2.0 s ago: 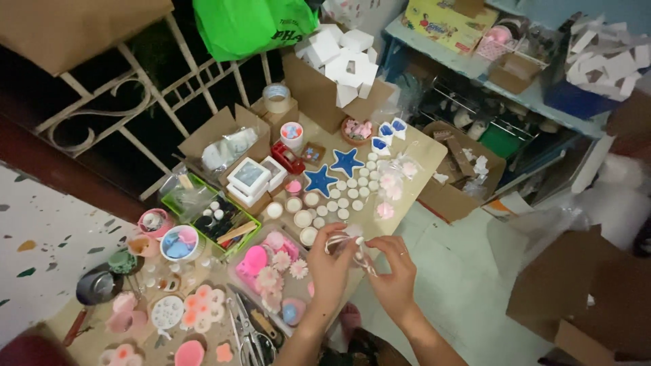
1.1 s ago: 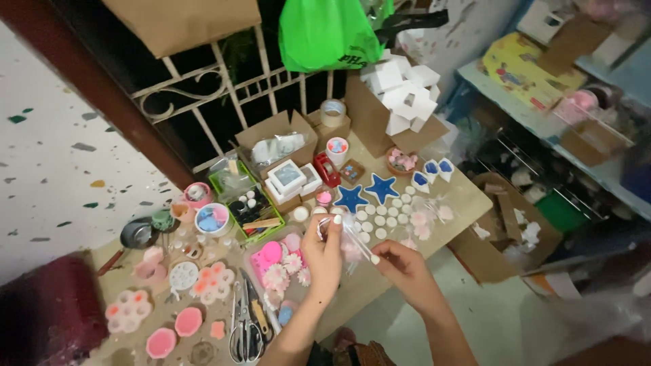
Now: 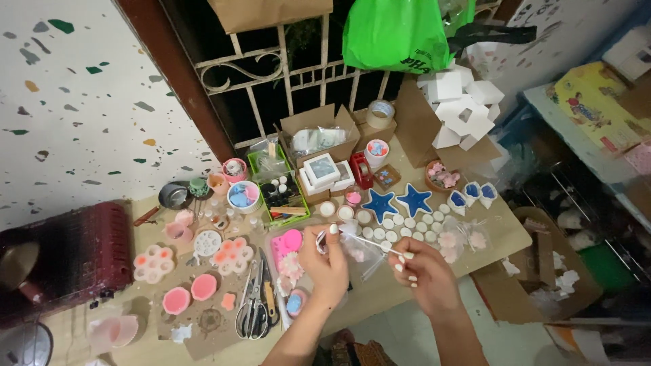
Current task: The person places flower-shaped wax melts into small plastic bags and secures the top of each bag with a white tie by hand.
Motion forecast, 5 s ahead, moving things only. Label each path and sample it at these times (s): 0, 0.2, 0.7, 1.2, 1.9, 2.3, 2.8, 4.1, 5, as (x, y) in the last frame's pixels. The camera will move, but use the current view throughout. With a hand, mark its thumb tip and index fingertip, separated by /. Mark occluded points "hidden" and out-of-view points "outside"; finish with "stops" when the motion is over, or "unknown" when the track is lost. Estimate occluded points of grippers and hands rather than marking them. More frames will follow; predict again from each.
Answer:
pink flower wax melt in a tied bag: (359, 251) (361, 248) (378, 282) (438, 243) (432, 239) stops
small clear plastic bag: hidden hidden hidden (373, 259) (366, 263) (363, 256) (357, 262) (245, 284) (245, 284)
white daisy wax melt with pink center: (292, 265) (292, 265) (292, 265) (292, 265) (292, 265) (292, 265) (292, 265) hidden (285, 227)
white ties: (321, 241) (325, 238) hidden hidden (247, 291) (248, 286) (245, 291) (231, 277) hidden
left hand: (333, 228)/(332, 234) (336, 225)/(338, 233) (373, 253)/(368, 250) (287, 268)/(286, 260) (243, 305)/(241, 299) (246, 297)/(246, 291) (241, 303)/(240, 299) (251, 289)/(251, 286) (266, 287)/(259, 274)
right hand: (409, 258)/(402, 262) (416, 262)/(407, 263) (372, 296)/(372, 279) (436, 255)/(449, 252) (376, 272)/(382, 262) (371, 265)/(380, 257) (363, 262)/(368, 253) (291, 267)/(281, 251) (286, 230)/(276, 209)

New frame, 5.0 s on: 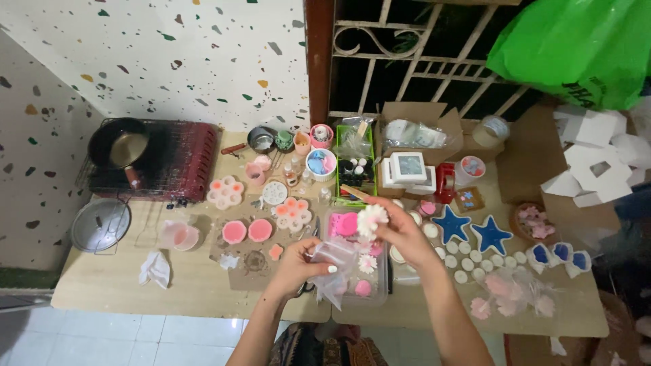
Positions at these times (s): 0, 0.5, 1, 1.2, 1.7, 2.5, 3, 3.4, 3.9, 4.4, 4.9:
small clear plastic bag: (334, 270) (354, 296) (363, 295) (357, 283) (370, 276) (418, 303) (452, 322) (457, 312) (436, 303) (407, 292) (391, 292)
white daisy wax melt with pink center: (371, 221) (363, 256) (362, 277) (354, 276) (362, 263) (394, 290) (415, 308) (428, 303) (412, 294) (392, 284) (380, 285)
white ties: hidden hidden hidden hidden hidden hidden hidden hidden (421, 264) (397, 254) (404, 258)
left hand: (332, 269)/(329, 254) (352, 282)/(355, 265) (343, 247)/(351, 258) (331, 240)/(341, 252) (335, 231)/(352, 239) (439, 280)/(450, 268) (434, 292)/(442, 279) (433, 282)/(447, 261) (417, 266)/(421, 265) (391, 253)/(389, 256) (378, 250)/(378, 254)
right hand: (374, 225)/(370, 199) (372, 264)/(362, 243) (365, 258)/(360, 252) (365, 269)/(357, 247) (404, 257)/(404, 251) (435, 283)/(436, 267) (470, 267)/(459, 262) (448, 277)/(446, 274) (431, 268)/(433, 264) (411, 268)/(408, 251) (396, 269)/(392, 256)

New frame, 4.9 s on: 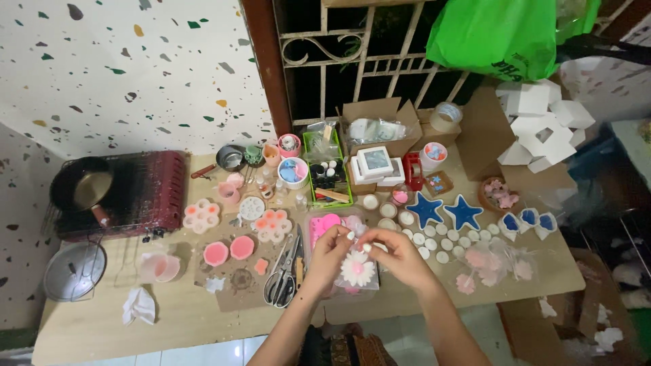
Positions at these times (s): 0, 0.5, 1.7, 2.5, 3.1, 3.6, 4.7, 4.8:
small clear plastic bag: (357, 266) (376, 274) hidden (502, 258) (495, 259) stops
white daisy wax melt with pink center: (357, 269) (374, 278) hidden hidden (495, 259) stops
small clear plastic bag: (398, 262) (398, 262) (398, 262) (398, 262) (398, 262) (398, 262) (331, 303) (320, 302)
left hand: (350, 238)/(351, 242) (369, 240)/(369, 240) (457, 290)/(458, 288) (201, 246)/(218, 245) (253, 237)/(255, 233) (206, 229)/(207, 225) (321, 288)/(321, 281) (308, 286)/(312, 280)
right hand: (368, 251)/(362, 240) (393, 265)/(391, 256) (427, 310)/(435, 288) (502, 256)/(513, 250) (354, 260)/(354, 253) (458, 184)/(458, 180) (342, 268)/(340, 261) (340, 256)/(340, 246)

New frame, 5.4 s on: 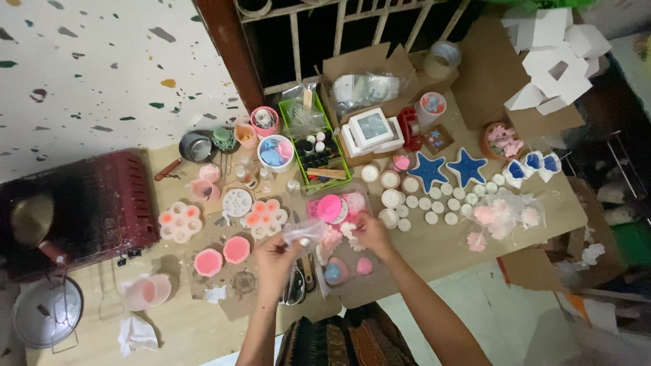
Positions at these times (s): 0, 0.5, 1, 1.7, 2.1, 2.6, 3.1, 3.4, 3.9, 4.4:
small clear plastic bag: (305, 238) (372, 262) (423, 280) (529, 284) (533, 271) (550, 247) (565, 224) (562, 220) (552, 217) (554, 212)
white daisy wax melt with pink center: (350, 231) (421, 252) (486, 278) (601, 313) (620, 301) (635, 263) (649, 228) (643, 222) (626, 218) (632, 213)
white ties: hidden hidden hidden hidden outside outside outside (650, 181) (630, 178) (636, 177)
left hand: (300, 242)/(301, 236) (368, 260)/(375, 246) (459, 265)/(462, 273) (603, 277)/(615, 270) (586, 245)/(602, 244) outside outside/(650, 194) outside (613, 179)/(616, 177) (609, 178)/(614, 174)
right hand: (351, 232)/(357, 223) (436, 264)/(447, 249) (501, 282)/(505, 270) outside/(645, 300) outside outside outside outside outside outside

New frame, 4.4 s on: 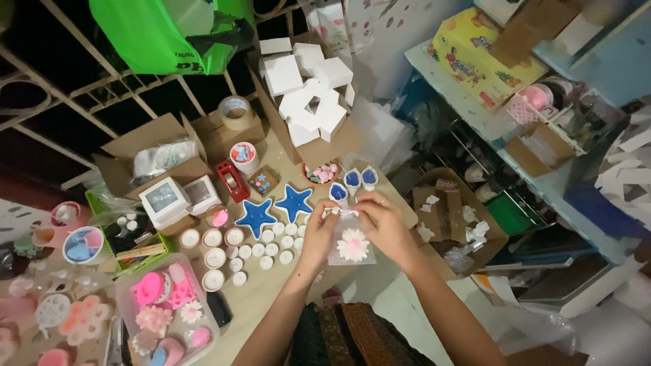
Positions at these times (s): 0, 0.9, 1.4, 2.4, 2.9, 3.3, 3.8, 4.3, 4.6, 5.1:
small clear plastic bag: (351, 240) (344, 246) (344, 247) (345, 252) (347, 253) (347, 254) (342, 254) (332, 237) (328, 239) (307, 284)
white daisy wax melt with pink center: (353, 245) (345, 253) (345, 253) (344, 261) (347, 262) (346, 264) (339, 263) (326, 245) (326, 246) (305, 289)
white ties: (346, 211) (336, 215) (338, 228) (345, 229) (349, 230) (347, 231) (347, 223) (340, 232) (338, 233) hidden
left hand: (337, 214)/(339, 210) (324, 215)/(326, 211) (320, 219)/(323, 218) (344, 236)/(345, 236) (349, 238)/(347, 235) (346, 235)/(346, 236) (328, 222)/(326, 226) (299, 220)/(304, 221) (296, 218)/(301, 219) (307, 290)/(310, 283)
right hand: (361, 216)/(355, 209) (365, 221)/(355, 215) (374, 225)/(364, 227) (362, 231)/(358, 234) (360, 233)/(360, 224) (357, 235)/(357, 229) (380, 227)/(374, 216) (388, 244)/(383, 236) (379, 238)/(373, 232) (338, 244)/(335, 242)

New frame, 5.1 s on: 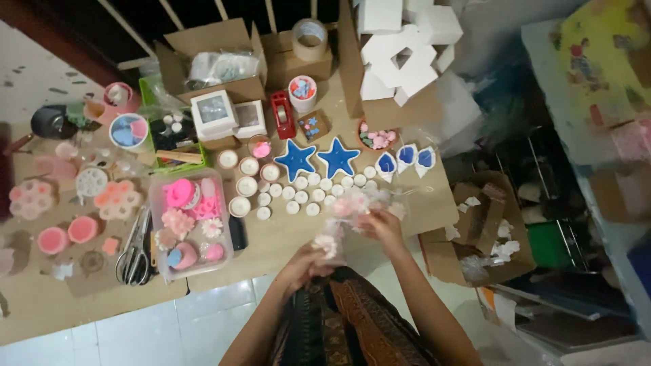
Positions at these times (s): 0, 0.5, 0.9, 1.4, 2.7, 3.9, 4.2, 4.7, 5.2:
small clear plastic bag: (328, 242) (286, 229) (302, 229) (274, 242) (266, 234) hidden hidden hidden hidden
white daisy wax melt with pink center: (324, 246) (286, 234) (301, 235) (272, 246) (266, 237) hidden hidden hidden hidden
pink flower wax melt in a tied bag: hidden (332, 237) (333, 238) (335, 239) (302, 235) hidden hidden hidden hidden
left hand: (326, 248)/(330, 241) (276, 233)/(282, 228) (298, 237)/(301, 224) (280, 251)/(271, 243) (273, 254)/(252, 248) (217, 213)/(204, 207) (193, 206)/(181, 199) (204, 186)/(190, 181) (207, 182)/(192, 177)
right hand: (370, 214)/(366, 210) (357, 205)/(358, 212) (314, 242)/(315, 239) (348, 223)/(351, 229) (343, 236)/(349, 217) outside outside outside outside

